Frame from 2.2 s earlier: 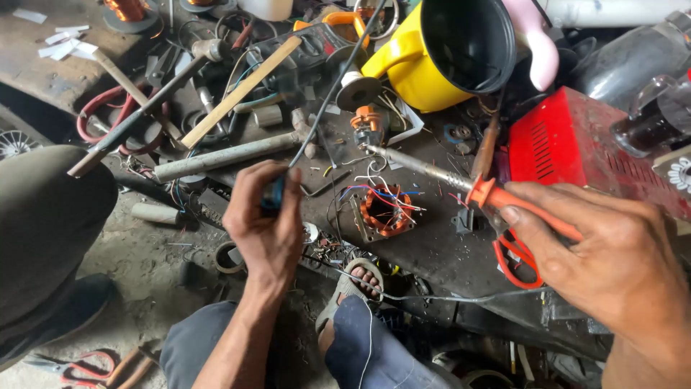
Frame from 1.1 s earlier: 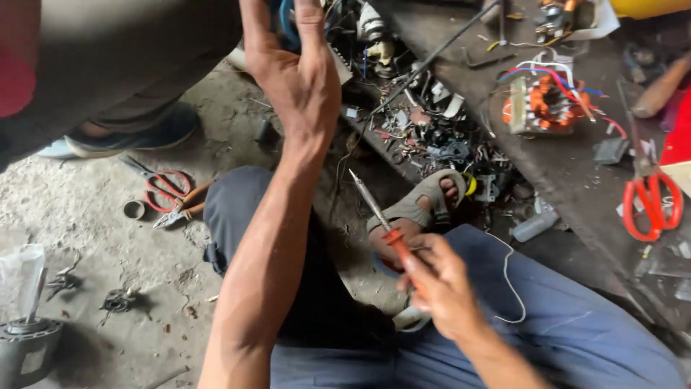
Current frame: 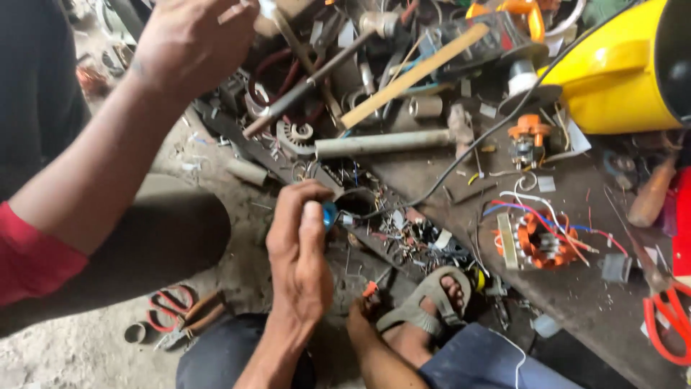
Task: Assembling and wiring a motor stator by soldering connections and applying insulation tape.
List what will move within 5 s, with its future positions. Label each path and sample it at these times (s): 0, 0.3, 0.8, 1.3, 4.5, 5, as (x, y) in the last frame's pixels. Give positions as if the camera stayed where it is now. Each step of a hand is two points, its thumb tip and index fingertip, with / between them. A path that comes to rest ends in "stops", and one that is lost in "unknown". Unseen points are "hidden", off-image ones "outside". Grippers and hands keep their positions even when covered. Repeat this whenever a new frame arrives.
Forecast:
orange-handled soldering iron: (371, 289) (366, 275) (386, 280) stops
blue and yellow solder spool: (326, 215) (350, 199) (402, 160) (407, 151) (418, 162) (418, 162)
left hand: (310, 205)/(334, 194) (380, 197)/(359, 165) (407, 175)/(405, 167) (403, 170)/(412, 154) outside unknown
right hand: (351, 301)/(359, 295) (343, 305)/(349, 297) (352, 302)/(354, 294) (353, 306)/(350, 297) outside outside

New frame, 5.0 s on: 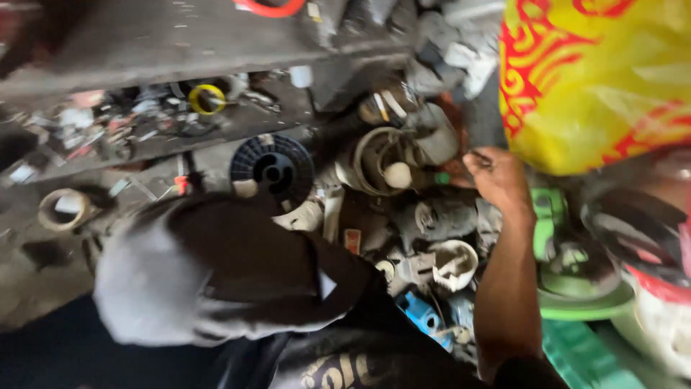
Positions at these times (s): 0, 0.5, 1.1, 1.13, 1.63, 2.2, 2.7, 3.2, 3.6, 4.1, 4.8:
clamp meter with orange jaws and test leads: outside outside outside outside outside outside hidden hidden hidden (26, 312) (248, 199)
right hand: (464, 164)/(468, 158) (394, 297)/(393, 293) (377, 237)/(371, 231) (370, 229)/(363, 222) (149, 75)/(135, 64) (155, 76)/(160, 56) (164, 84)/(170, 65) (163, 71)/(167, 60) (133, 81)/(144, 63) (115, 346)/(63, 292) (243, 188)/(264, 164)

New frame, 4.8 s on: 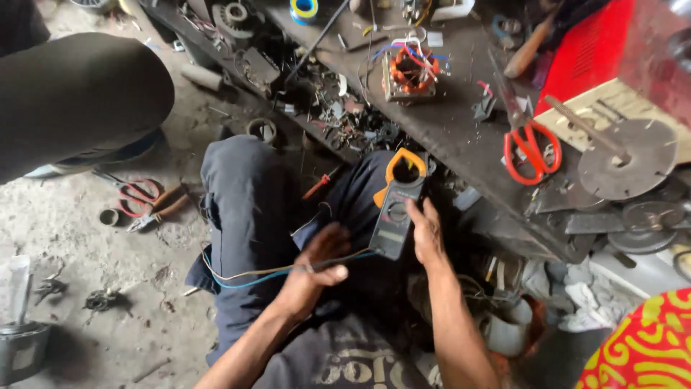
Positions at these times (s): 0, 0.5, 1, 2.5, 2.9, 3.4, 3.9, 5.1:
clamp meter with orange jaws and test leads: (396, 211) (393, 194) (396, 186) (385, 196) stops
left hand: (342, 275)/(340, 233) (108, 204)/(115, 199) (278, 205)/(285, 164) (333, 110)/(340, 107) (344, 115)/(345, 115) (350, 116)/(350, 113) (350, 113)/(357, 117) (354, 108)/(355, 117)
right hand: (412, 204)/(425, 203) (406, 191)/(417, 185) (404, 191)/(397, 188) (449, 130)/(449, 124) (438, 111)/(440, 111) (432, 116)/(434, 117) (430, 116)/(433, 116) (420, 96)/(426, 94)

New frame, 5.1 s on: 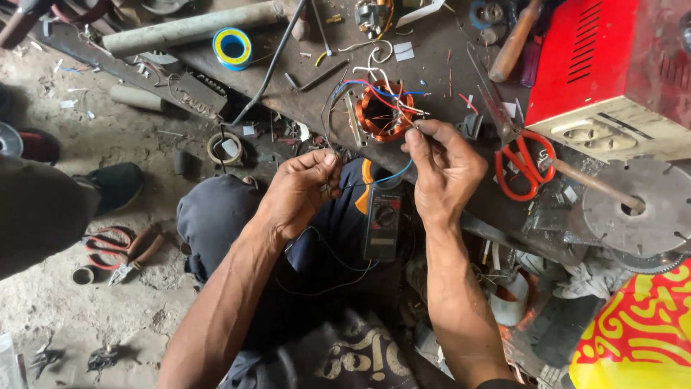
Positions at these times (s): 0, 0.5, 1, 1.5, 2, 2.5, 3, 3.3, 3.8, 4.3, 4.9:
right hand: (411, 133)/(418, 127) (412, 132)/(416, 128) (411, 130)/(414, 129) (407, 137)/(421, 126) (435, 116)/(439, 100) (432, 101)/(435, 85) (428, 97)/(432, 88) (426, 100)/(432, 93) stops

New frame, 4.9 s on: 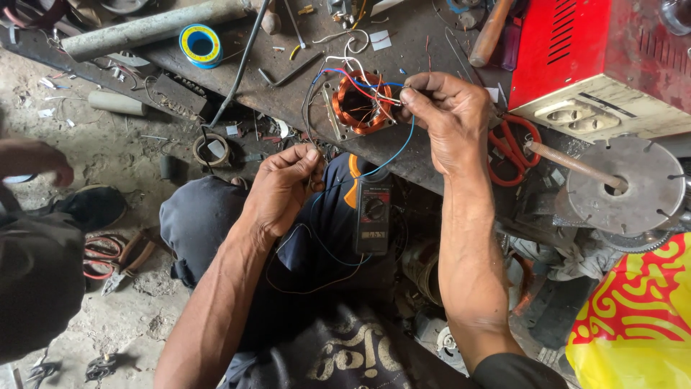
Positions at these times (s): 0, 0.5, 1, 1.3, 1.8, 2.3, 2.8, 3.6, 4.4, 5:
clamp meter with orange jaws and test leads: (371, 206) (371, 206) (367, 191) (369, 192) (427, 263) (426, 324) (534, 283) hidden hidden hidden
left hand: (313, 154)/(319, 156) (354, 204)/(348, 199) (371, 204)/(354, 206) (371, 202)/(358, 207) (439, 298)/(448, 290) (432, 358)/(461, 332) (393, 303)/(397, 279) (365, 302)/(371, 282) (204, 146)/(208, 142) (148, 149)/(152, 146)
right hand: (406, 96)/(409, 83) (418, 205)/(411, 197) (377, 241)/(381, 219) (372, 239)/(379, 222) (429, 288)/(441, 275) (431, 348)/(432, 349) (528, 323)/(522, 315) (525, 215)/(524, 212) unknown

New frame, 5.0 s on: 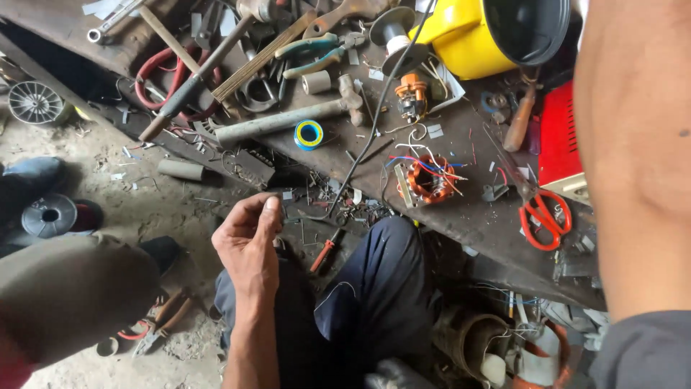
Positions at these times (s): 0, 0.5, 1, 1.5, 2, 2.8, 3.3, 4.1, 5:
large red-handled scissors: (533, 199) (535, 194) (536, 189) (477, 280) (456, 279) (421, 293) (408, 275) (479, 299) (450, 279)
masking tape roll: (270, 199) (270, 199) (270, 199) (270, 199) (270, 199) (259, 193) (236, 240) (436, 334) (406, 320)
left hand: (274, 200)/(276, 198) (294, 199)/(295, 194) (310, 198)/(308, 193) (314, 203)/(314, 196) (228, 311)/(227, 305) (267, 207)/(266, 207) (253, 255)/(254, 247) (430, 351)/(428, 330) (404, 347)/(411, 330)

